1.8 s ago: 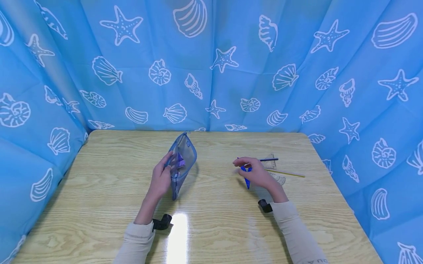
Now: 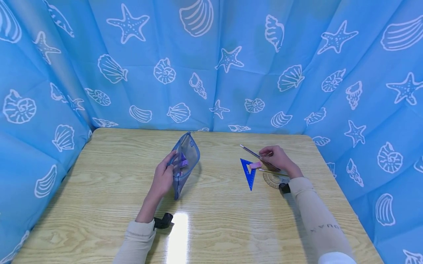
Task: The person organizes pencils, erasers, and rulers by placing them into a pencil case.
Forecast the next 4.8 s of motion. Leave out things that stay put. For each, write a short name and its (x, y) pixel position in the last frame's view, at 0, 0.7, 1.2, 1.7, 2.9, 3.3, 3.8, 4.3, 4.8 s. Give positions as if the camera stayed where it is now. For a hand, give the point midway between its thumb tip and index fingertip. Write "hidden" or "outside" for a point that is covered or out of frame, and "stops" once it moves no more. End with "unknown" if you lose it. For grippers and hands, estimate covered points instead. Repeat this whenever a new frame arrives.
dark blue pencil: (258, 157) (258, 157) (259, 157) (262, 154) (257, 151) (250, 152) (236, 157) (224, 149) (215, 138)
right hand: (262, 155) (257, 154) (257, 153) (261, 150) (257, 146) (250, 148) (237, 152) (226, 147) (218, 136)

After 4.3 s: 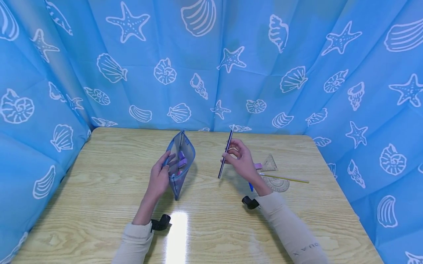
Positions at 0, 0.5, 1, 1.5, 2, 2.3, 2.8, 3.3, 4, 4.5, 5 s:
dark blue pencil: (226, 152) (217, 141) (206, 138) (195, 143) (186, 148) (183, 150) (182, 150) (181, 152) (178, 155) (177, 158) (178, 161)
right hand: (228, 148) (219, 137) (210, 135) (199, 140) (188, 145) (184, 148) (182, 149) (182, 149) (182, 147) (186, 144) (207, 143)

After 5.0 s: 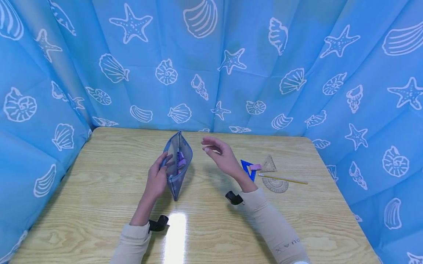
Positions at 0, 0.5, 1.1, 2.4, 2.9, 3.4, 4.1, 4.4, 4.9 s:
pink eraser: (255, 167) (255, 167) hidden (256, 166) (255, 166) (252, 168) (252, 168) (251, 167) (247, 165)
blue triangle ruler: (250, 172) (250, 172) (250, 172) (250, 172) (252, 171) (254, 169) (257, 166) stops
right hand: (208, 143) (222, 153) (239, 165) (260, 166) (261, 167) (255, 167) (253, 168) (252, 168) (248, 165)

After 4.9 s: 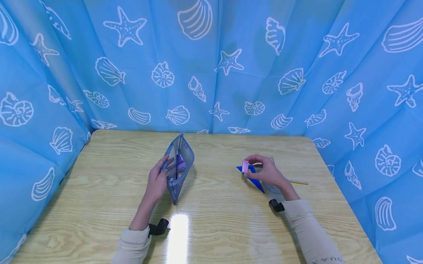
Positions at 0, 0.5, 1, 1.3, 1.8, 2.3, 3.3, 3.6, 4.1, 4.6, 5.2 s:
pink eraser: (245, 166) (240, 168) (229, 171) (223, 168) (211, 163) (205, 158) (194, 149) (193, 149) (190, 153) (184, 160) (184, 160)
right hand: (247, 166) (241, 168) (232, 169) (226, 168) (214, 163) (207, 159) (198, 150) (197, 149) (194, 149) (202, 150) (220, 162)

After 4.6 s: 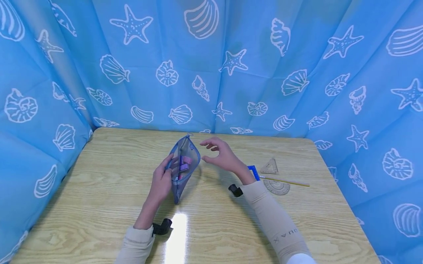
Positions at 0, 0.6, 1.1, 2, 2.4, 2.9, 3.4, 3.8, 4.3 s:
right hand: (205, 150) (222, 162) (234, 171) (265, 180) (282, 179) (280, 181) (279, 181) (280, 180) (282, 176)

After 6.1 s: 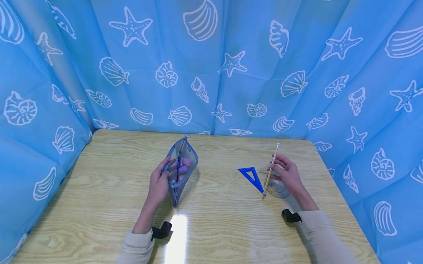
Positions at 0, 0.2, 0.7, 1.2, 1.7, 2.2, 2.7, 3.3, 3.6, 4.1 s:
yellow pencil: (271, 170) (264, 170) (243, 164) (225, 156) (211, 146) (195, 147) (183, 155) (182, 155) (182, 157) (179, 160)
right hand: (271, 159) (265, 158) (247, 154) (230, 148) (216, 138) (200, 139) (188, 149) (187, 150) stops

